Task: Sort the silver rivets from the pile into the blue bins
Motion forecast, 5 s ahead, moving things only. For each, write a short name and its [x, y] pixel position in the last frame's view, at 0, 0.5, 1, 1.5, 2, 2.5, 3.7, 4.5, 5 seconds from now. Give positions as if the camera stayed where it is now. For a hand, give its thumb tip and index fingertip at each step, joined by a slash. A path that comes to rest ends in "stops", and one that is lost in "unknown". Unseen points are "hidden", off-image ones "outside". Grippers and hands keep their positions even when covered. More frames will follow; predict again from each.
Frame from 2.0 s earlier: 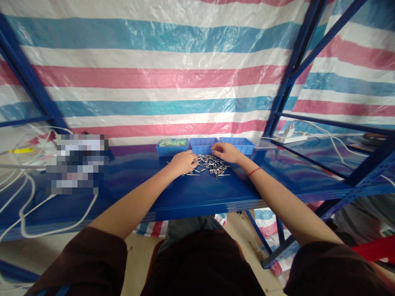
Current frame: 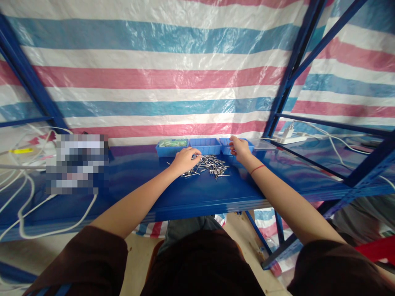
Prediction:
pile of silver rivets: [209, 165] [201, 164] [200, 164] [201, 164] [204, 167] stops
silver rivet: hidden hidden hidden hidden hidden [206, 157] [204, 149] [234, 135] hidden
left hand: [200, 156]/[201, 156] [181, 172]/[179, 159] [192, 172]/[189, 169] [194, 162]/[197, 156] [195, 160]/[197, 160] [197, 161]/[199, 160] [200, 150]/[200, 149] [206, 170]/[204, 163] [202, 161]/[203, 162]
right hand: [229, 135]/[228, 141] [219, 171]/[219, 160] [212, 166]/[210, 162] [211, 160]/[210, 161] [211, 161]/[208, 160] [210, 158]/[207, 160] [204, 151]/[205, 150] [231, 136]/[231, 134] [208, 161]/[206, 162]

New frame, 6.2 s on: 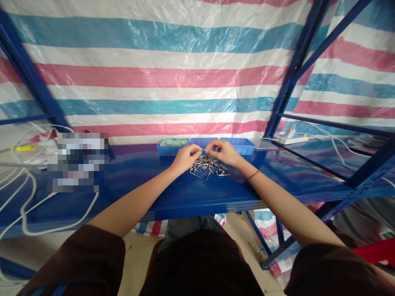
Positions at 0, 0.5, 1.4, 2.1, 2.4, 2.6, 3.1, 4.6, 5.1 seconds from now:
silver rivet: [206, 150] [234, 134] hidden hidden hidden hidden hidden hidden hidden
silver rivet: hidden hidden [204, 162] [204, 152] [204, 152] [205, 149] [216, 138] hidden hidden
left hand: [200, 152]/[202, 151] [205, 162]/[205, 157] [203, 164]/[202, 165] [202, 152]/[203, 152] [202, 151]/[203, 151] [201, 151]/[202, 150] [204, 156]/[203, 149] [202, 157]/[203, 158] [205, 156]/[204, 158]
right hand: [207, 152]/[207, 151] [230, 135]/[230, 138] [206, 166]/[206, 167] [206, 154]/[206, 156] [205, 154]/[204, 156] [205, 151]/[206, 152] [217, 138]/[216, 141] [208, 156]/[205, 156] [204, 153]/[205, 153]

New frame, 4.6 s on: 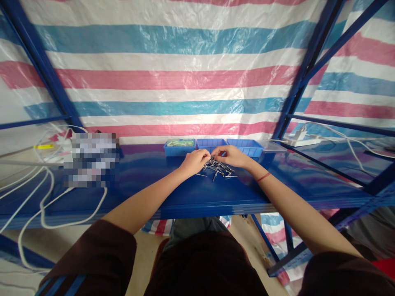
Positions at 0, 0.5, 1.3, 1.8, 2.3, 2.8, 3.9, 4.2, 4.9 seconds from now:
silver rivet: [211, 156] [211, 153] [229, 138] [229, 141] hidden hidden hidden hidden hidden
silver rivet: hidden hidden hidden hidden [211, 154] [212, 153] [238, 137] hidden hidden
left hand: [209, 158]/[209, 159] [212, 157]/[211, 159] [213, 162]/[210, 157] [210, 163]/[209, 165] [209, 154]/[211, 157] [212, 157]/[214, 157] [215, 165]/[214, 161] [218, 173]/[214, 169] [217, 170]/[215, 173]
right hand: [215, 157]/[212, 157] [212, 153]/[212, 154] [232, 141]/[231, 143] [230, 145]/[229, 144] [212, 155]/[211, 155] [212, 153]/[212, 154] [237, 135]/[236, 142] [241, 134]/[237, 140] [222, 148]/[221, 152]

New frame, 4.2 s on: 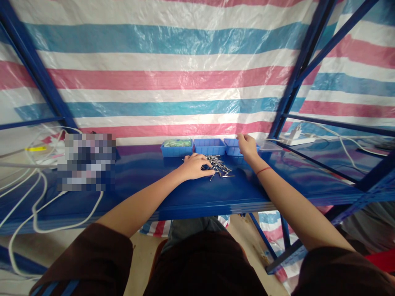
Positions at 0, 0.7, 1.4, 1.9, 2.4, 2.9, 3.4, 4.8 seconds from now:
silver rivet: hidden hidden hidden hidden hidden hidden [212, 160] [208, 152]
left hand: [215, 173]/[211, 169] [214, 169]/[212, 173] [206, 152]/[207, 153] [210, 156]/[209, 159] [208, 154]/[206, 150] [214, 171]/[212, 164] [208, 167]/[210, 167] [206, 153]/[207, 153]
right hand: [237, 134]/[233, 140] [218, 148]/[218, 152] [210, 155]/[210, 156] [210, 154]/[211, 155] [213, 152]/[211, 155] unknown

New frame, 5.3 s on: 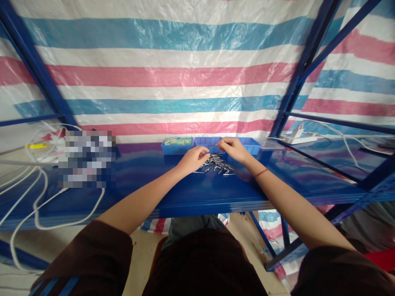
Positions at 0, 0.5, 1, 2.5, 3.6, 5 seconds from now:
silver rivet: [218, 144] [240, 137] hidden hidden hidden hidden
silver rivet: hidden hidden [207, 150] [239, 135] hidden hidden
left hand: [210, 155]/[209, 155] [211, 169]/[208, 170] [206, 149]/[206, 152] [211, 161]/[211, 155] [207, 160]/[207, 158] [207, 149]/[207, 149]
right hand: [220, 143]/[223, 150] [239, 137]/[238, 141] [210, 152]/[207, 151] [237, 133]/[238, 137] [215, 156]/[213, 157] [208, 152]/[209, 156]

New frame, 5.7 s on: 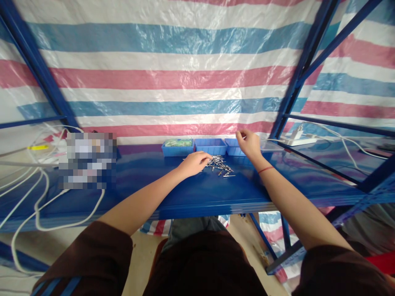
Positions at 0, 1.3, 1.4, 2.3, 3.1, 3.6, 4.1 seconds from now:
silver rivet: hidden [210, 150] [209, 150] [209, 149] [220, 145] hidden hidden
left hand: [210, 160]/[213, 159] [208, 154]/[208, 154] [207, 154]/[208, 153] [208, 153]/[208, 151] [204, 160]/[205, 159] [203, 160]/[206, 155] [207, 154]/[206, 154]
right hand: [235, 134]/[235, 138] [210, 152]/[210, 150] [210, 152]/[209, 150] [210, 149]/[210, 149] [221, 144]/[220, 150] [213, 158]/[210, 161] [207, 157]/[206, 156]

